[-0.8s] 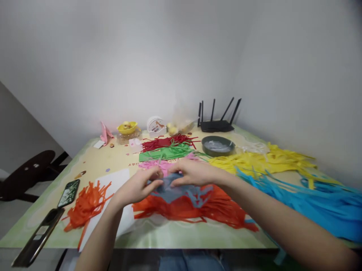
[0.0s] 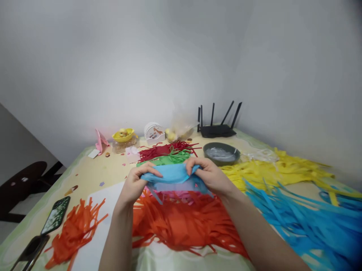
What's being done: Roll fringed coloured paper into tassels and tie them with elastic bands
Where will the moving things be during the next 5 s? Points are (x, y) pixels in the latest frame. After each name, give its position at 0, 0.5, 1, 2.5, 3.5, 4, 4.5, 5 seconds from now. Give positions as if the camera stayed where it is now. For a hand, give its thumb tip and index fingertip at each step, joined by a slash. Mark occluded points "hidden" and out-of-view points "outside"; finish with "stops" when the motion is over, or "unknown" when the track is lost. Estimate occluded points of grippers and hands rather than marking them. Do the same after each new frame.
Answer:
left hand: (153, 179)/(160, 179) (161, 175)/(160, 163) (151, 174)/(152, 172) (161, 175)/(162, 170) (162, 173)/(161, 181) (163, 174)/(164, 181) (159, 174)/(162, 173) (156, 176)/(160, 179)
right hand: (188, 170)/(190, 176) (199, 177)/(194, 187) (198, 166)/(192, 163) (191, 163)/(190, 173) (184, 171)/(187, 174) (184, 170)/(186, 174) (184, 170)/(180, 169) (189, 172)/(181, 172)

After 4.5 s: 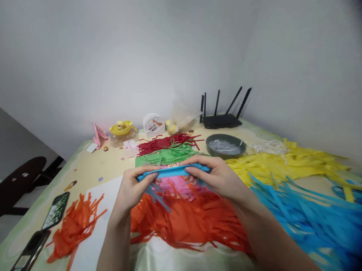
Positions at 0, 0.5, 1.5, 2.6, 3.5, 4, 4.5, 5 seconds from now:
blue fringed paper sheet: (171, 172) (169, 172) (172, 171) (187, 183) (157, 168) (159, 176) (161, 184) (159, 188)
left hand: (157, 174)/(160, 172) (153, 176)/(157, 180) (157, 174)/(160, 176) (164, 173)/(174, 171) (142, 155)/(143, 155) (156, 158)/(158, 159) (163, 162)/(167, 165) (166, 166)/(169, 168)
right hand: (184, 170)/(180, 168) (190, 172)/(181, 172) (188, 171)/(183, 171) (174, 176)/(175, 182) (201, 132)/(200, 133) (211, 143)/(213, 140) (194, 144)/(191, 143) (172, 168)/(174, 167)

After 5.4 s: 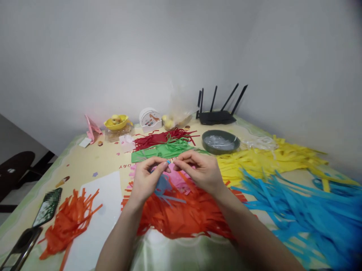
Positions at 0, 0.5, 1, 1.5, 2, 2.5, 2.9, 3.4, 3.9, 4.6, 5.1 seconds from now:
blue fringed paper sheet: (163, 181) (160, 176) (155, 178) (157, 178) (158, 178) (157, 181) (158, 178) (164, 182) (168, 186) (128, 172) (89, 217)
left hand: (168, 163)/(169, 168) (168, 168)/(169, 168) (168, 166)/(168, 168) (170, 166)/(170, 166) (170, 167)/(167, 167) (170, 170)/(168, 170) (167, 168)/(169, 168) (169, 168)/(171, 170) (175, 168)/(174, 167) (123, 153)/(124, 146) (91, 199)/(92, 197)
right hand: (174, 163)/(176, 165) (170, 167)/(173, 167) (170, 164)/(171, 168) (169, 163)/(172, 166) (170, 163)/(172, 167) (173, 167)/(171, 169) (172, 166)/(170, 165) (172, 166)/(170, 166) (175, 165)/(174, 167) (191, 160)/(187, 146) (249, 175)/(235, 164)

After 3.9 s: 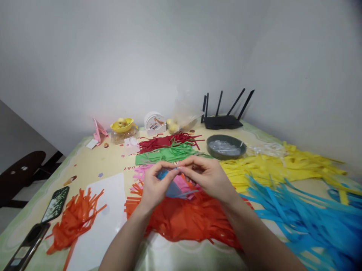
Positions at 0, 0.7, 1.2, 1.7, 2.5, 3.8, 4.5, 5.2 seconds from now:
blue fringed paper sheet: (171, 184) (138, 165) (98, 202) hidden hidden (79, 202) stops
blue fringed paper sheet: hidden hidden hidden outside outside (173, 198) (175, 179) (176, 169)
left hand: (179, 171)/(177, 170) (129, 154)/(130, 148) (97, 197)/(98, 196) outside outside (154, 191)/(160, 188) (158, 168)/(160, 167) (145, 181)/(160, 186)
right hand: (179, 167)/(178, 169) (194, 163)/(191, 149) (251, 180)/(238, 168) outside outside (181, 189)/(172, 185) (189, 163)/(187, 163) (206, 173)/(200, 177)

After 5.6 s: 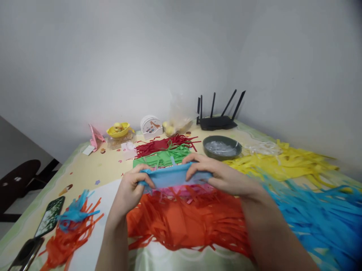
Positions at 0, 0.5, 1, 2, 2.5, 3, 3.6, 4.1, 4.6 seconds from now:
blue fringed paper sheet: (171, 177) (173, 183) (176, 185) (175, 180) (174, 179) (172, 178) (171, 175) stops
left hand: (140, 189)/(154, 191) (144, 193)/(159, 201) (166, 182)/(160, 191) (164, 183)/(153, 186) (162, 181)/(159, 186) (150, 182)/(157, 183) (158, 177)/(155, 175) (155, 176)/(156, 175) (154, 176)/(151, 184)
right hand: (205, 178)/(191, 182) (179, 178)/(181, 180) (184, 184)/(188, 185) (186, 177)/(190, 179) (187, 175)/(186, 176) (192, 174)/(188, 180) (185, 173)/(183, 171) (188, 172)/(183, 171) (189, 173)/(184, 179)

